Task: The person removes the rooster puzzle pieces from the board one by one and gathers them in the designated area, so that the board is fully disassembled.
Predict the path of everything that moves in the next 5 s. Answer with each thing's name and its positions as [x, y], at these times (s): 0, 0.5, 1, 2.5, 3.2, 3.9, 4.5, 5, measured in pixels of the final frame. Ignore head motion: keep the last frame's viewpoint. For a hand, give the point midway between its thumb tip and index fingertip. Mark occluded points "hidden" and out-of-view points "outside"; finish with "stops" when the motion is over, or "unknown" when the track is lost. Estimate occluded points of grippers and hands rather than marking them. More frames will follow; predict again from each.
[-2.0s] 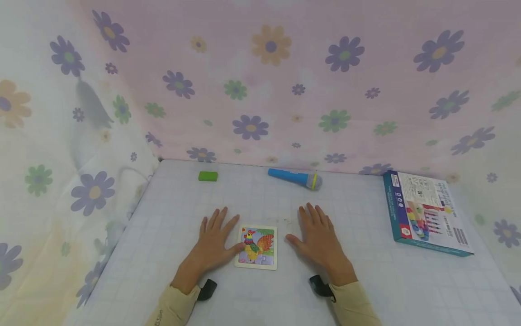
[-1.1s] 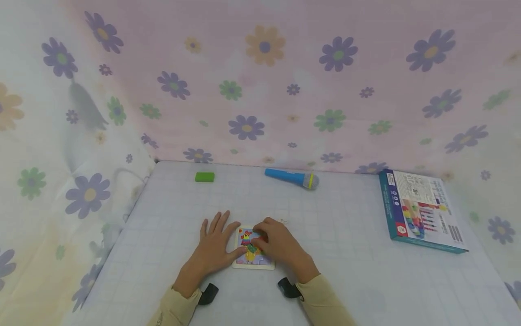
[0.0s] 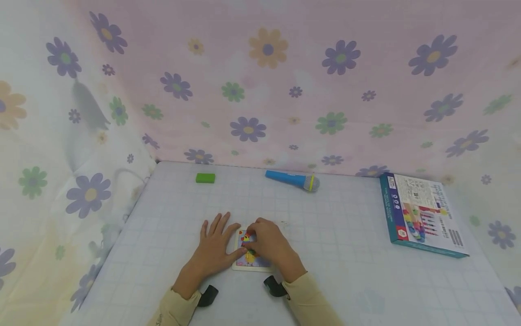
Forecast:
rooster head puzzle piece: [245, 237] [245, 237] [245, 237] [245, 237] [246, 237] [245, 236] [255, 206] [255, 204]
right hand: [249, 242] [252, 241] [249, 238] [250, 240] [249, 239] [251, 239] [261, 208] [260, 204]

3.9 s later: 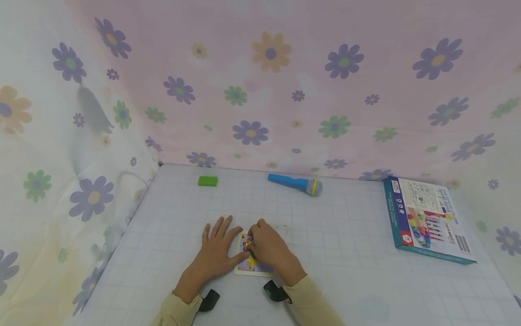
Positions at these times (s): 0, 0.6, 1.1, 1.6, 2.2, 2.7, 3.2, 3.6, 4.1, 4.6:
rooster head puzzle piece: [247, 240] [258, 209] stops
right hand: [253, 243] [263, 212] [263, 207] [263, 206] [265, 207] [269, 210] [267, 232] [264, 246] stops

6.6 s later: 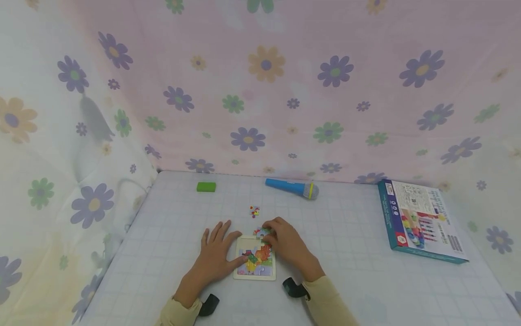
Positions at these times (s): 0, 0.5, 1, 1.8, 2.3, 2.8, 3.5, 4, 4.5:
blue-green sky puzzle piece: [261, 233] [268, 212] stops
right hand: [267, 234] [274, 213] [274, 213] [277, 211] [280, 220] [271, 246] [270, 252] [271, 250] [271, 247]

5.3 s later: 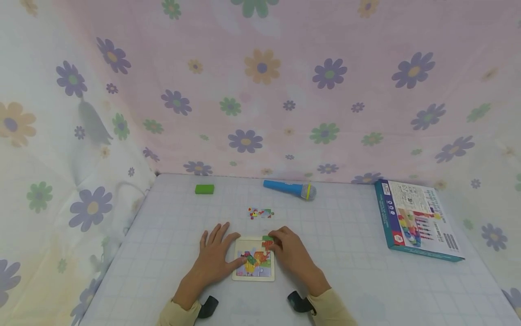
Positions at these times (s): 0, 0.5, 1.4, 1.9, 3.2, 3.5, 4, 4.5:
green and orange tail puzzle piece: [267, 242] [273, 236] [281, 214] stops
rooster breast puzzle piece: [245, 255] [245, 255] [245, 255] [245, 255] [244, 260] [244, 262] [242, 267] [243, 270]
right hand: [273, 243] [280, 236] [286, 213] [286, 213] [286, 230] [271, 240] [248, 271] [247, 275]

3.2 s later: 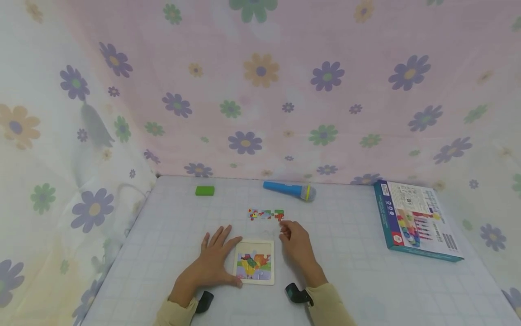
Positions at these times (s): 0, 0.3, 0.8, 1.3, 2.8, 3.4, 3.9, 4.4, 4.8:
right hand: [285, 231] [270, 241] [248, 272] stops

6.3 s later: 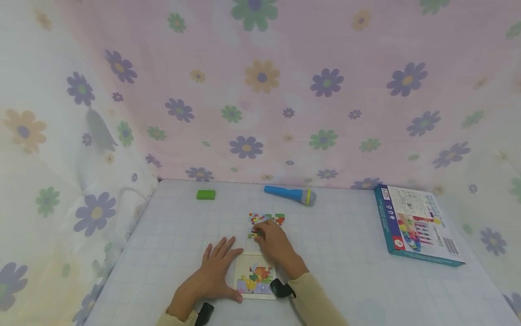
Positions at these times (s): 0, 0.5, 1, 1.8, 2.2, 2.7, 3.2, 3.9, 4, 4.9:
rooster wing puzzle piece: [255, 276] [255, 276] [255, 276] [255, 276] [255, 276] [255, 276] [255, 273] [254, 273] [254, 273] [263, 250]
right hand: [258, 235] [261, 232] [261, 232] [263, 250] [259, 270] [258, 276] [259, 276] [259, 272] [259, 272] [268, 248]

